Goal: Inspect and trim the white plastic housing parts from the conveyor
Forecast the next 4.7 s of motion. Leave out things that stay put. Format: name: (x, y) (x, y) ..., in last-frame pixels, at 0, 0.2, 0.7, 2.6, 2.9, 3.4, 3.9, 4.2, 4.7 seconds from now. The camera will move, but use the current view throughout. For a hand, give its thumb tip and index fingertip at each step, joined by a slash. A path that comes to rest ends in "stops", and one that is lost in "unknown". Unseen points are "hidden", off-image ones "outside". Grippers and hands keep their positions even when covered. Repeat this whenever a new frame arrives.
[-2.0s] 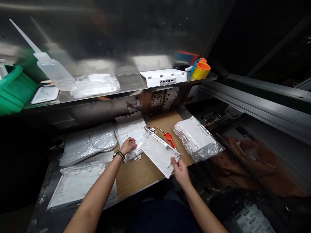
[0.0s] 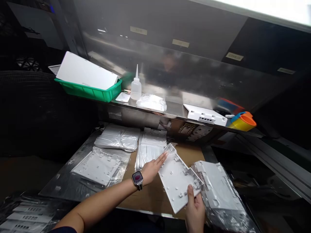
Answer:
white plastic housing: (179, 178) (175, 183) (150, 166) hidden hidden hidden hidden hidden hidden
white plastic housing: hidden hidden hidden hidden outside (226, 169) (204, 169) (214, 169) (220, 173)
clear plastic bag: (177, 175) (173, 179) (153, 169) hidden hidden hidden hidden hidden hidden
left hand: (157, 169)/(169, 156) (165, 189)/(173, 161) (120, 180)/(122, 176) unknown
right hand: (188, 185)/(186, 182) (182, 185)/(186, 175) (156, 175)/(155, 167) unknown

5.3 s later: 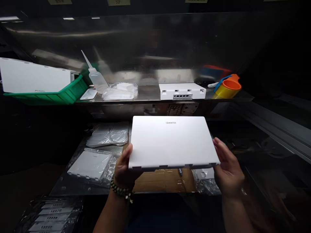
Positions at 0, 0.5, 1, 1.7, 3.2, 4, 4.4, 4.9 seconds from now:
white plastic housing: (173, 142) (170, 145) (165, 144) (168, 149) (112, 163) (118, 158) (118, 156) (124, 155)
small white trimming block: hidden hidden hidden hidden (162, 140) (162, 140) (156, 135) (136, 149)
left hand: (129, 142)/(147, 139) (123, 147)/(138, 138) (134, 137)/(139, 135) (142, 149)/(146, 148) (105, 176)/(103, 170) (112, 171)/(110, 164) (115, 171)/(114, 161) (124, 170)/(126, 162)
right hand: (212, 159)/(219, 148) (216, 169)/(210, 156) (205, 169)/(200, 157) (203, 157)/(203, 147) (159, 141)/(161, 137) (162, 139)/(163, 139) (153, 137)/(154, 133) (136, 152)/(135, 152)

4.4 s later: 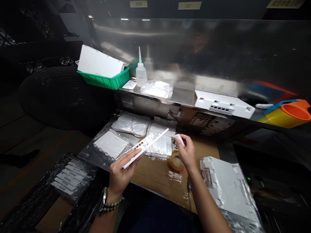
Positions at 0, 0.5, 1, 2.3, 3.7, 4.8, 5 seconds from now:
white plastic housing: (145, 146) (150, 147) (152, 148) (158, 152) (160, 152) (161, 139) (162, 139)
small white trimming block: (180, 140) (164, 146) (168, 145) (211, 141) (204, 143) (178, 158) (151, 166)
left hand: (138, 159)/(141, 150) (146, 161)/(152, 155) (147, 162)/(154, 157) (146, 161)/(147, 156) (150, 166)/(154, 161) (147, 133)/(158, 128) (151, 133)/(159, 128)
right hand: (177, 140)/(177, 136) (164, 149)/(162, 149) (166, 148)/(163, 149) (215, 136)/(209, 134) (202, 138)/(198, 137) (177, 162)/(177, 153) (155, 170)/(154, 165)

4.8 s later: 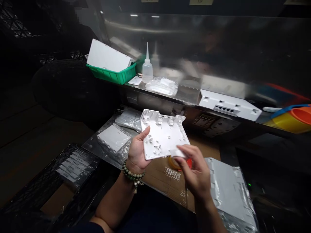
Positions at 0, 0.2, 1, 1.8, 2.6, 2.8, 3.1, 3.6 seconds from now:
white plastic housing: (163, 135) (164, 134) (155, 135) (145, 138) (142, 149) (144, 157) (152, 161) (162, 161)
small white trimming block: (179, 153) (152, 158) (156, 157) (200, 151) (200, 142) (198, 135) (191, 137) (173, 144)
left hand: (149, 127)/(160, 124) (154, 127)/(161, 123) (148, 128)/(143, 121) (117, 133)/(129, 127) (112, 141)/(125, 132) (115, 147)/(124, 136) (125, 153)/(136, 146) (162, 154)/(156, 138)
right hand: (178, 156)/(178, 148) (155, 162)/(154, 157) (159, 162)/(157, 157) (201, 154)/(200, 149) (202, 144)/(200, 141) (201, 138)/(199, 135) (196, 137)/(194, 133) (176, 147)/(175, 142)

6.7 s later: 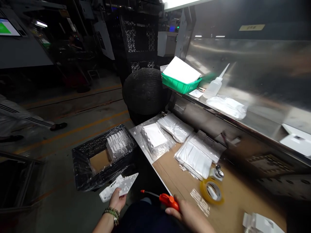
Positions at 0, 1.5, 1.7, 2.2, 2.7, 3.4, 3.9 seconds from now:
white plastic housing: hidden (190, 189) (222, 210) (243, 232) (225, 204) (208, 177) (215, 175)
red air blow gun: (168, 201) (231, 205) stops
clear plastic bag: hidden hidden (198, 156) (199, 157) (196, 156) (204, 163) (210, 169)
right hand: (166, 212)/(171, 209) (218, 202)/(206, 196) outside/(242, 227) outside unknown

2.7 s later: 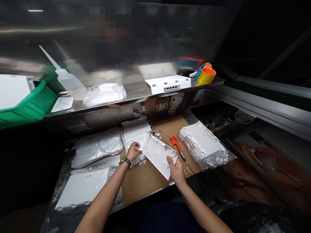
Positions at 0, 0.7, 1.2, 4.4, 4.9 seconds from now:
white plastic housing: (173, 155) (155, 154) (155, 149) hidden hidden
white plastic housing: hidden hidden hidden outside (217, 129)
clear plastic bag: (139, 144) (146, 146) (151, 146) hidden hidden
left hand: (142, 147)/(140, 145) (132, 139)/(136, 134) (141, 141)/(142, 135) unknown

